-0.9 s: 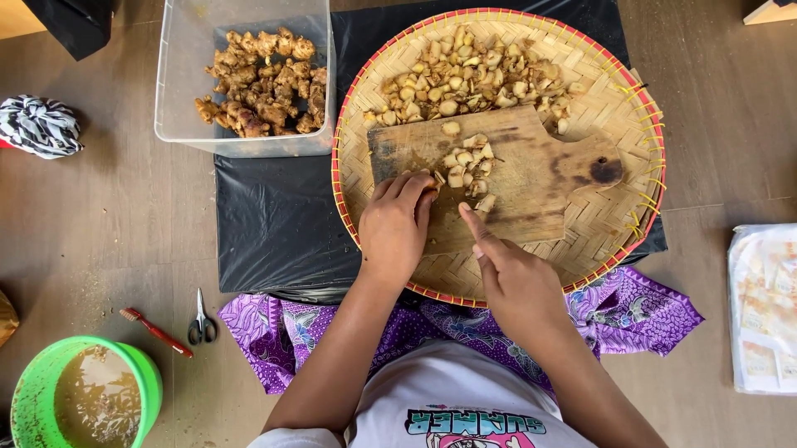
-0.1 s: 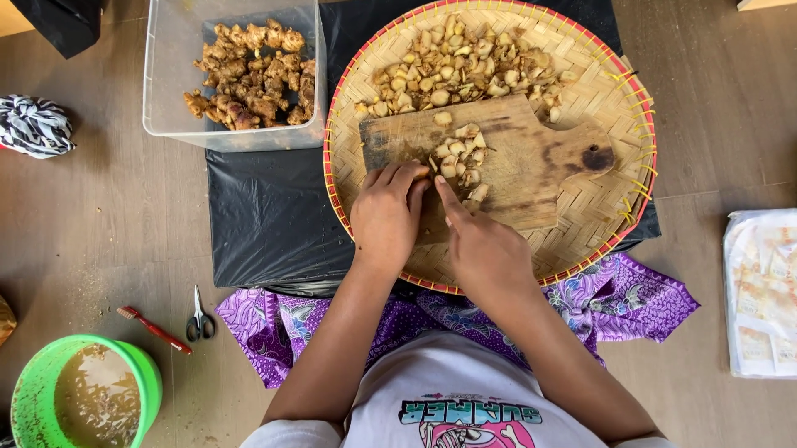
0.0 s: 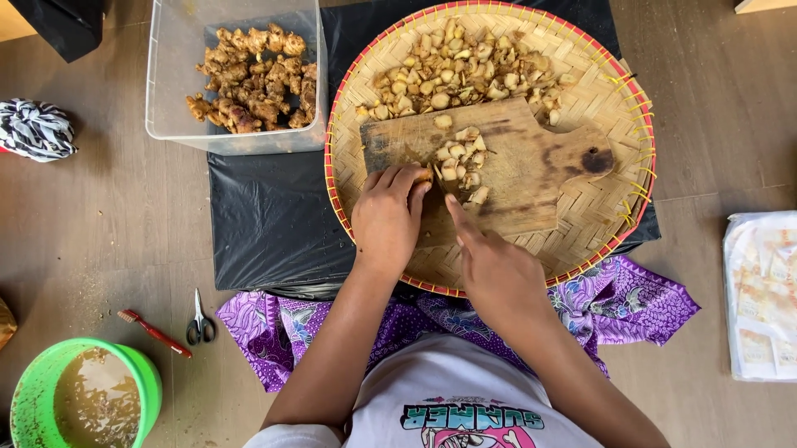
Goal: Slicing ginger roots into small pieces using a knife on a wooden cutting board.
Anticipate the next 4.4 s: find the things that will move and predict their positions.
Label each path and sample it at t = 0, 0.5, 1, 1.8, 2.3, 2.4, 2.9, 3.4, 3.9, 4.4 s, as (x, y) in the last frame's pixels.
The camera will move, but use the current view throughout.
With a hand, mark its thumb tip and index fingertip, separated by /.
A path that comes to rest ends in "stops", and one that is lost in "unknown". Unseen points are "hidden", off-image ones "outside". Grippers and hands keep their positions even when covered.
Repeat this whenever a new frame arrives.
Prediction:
small kitchen knife: (445, 192) (449, 192) (451, 194) (443, 187) (449, 197) (445, 190) (456, 201) (450, 196) (434, 173) (461, 188)
right hand: (469, 244)/(451, 204) (470, 242)/(452, 197) (472, 245)/(454, 203) (465, 242)/(449, 198) (467, 248)/(453, 201) (463, 243)/(446, 197) (483, 251)/(462, 208) (471, 245)/(454, 203) (458, 215)/(439, 177) (487, 232)/(466, 193)

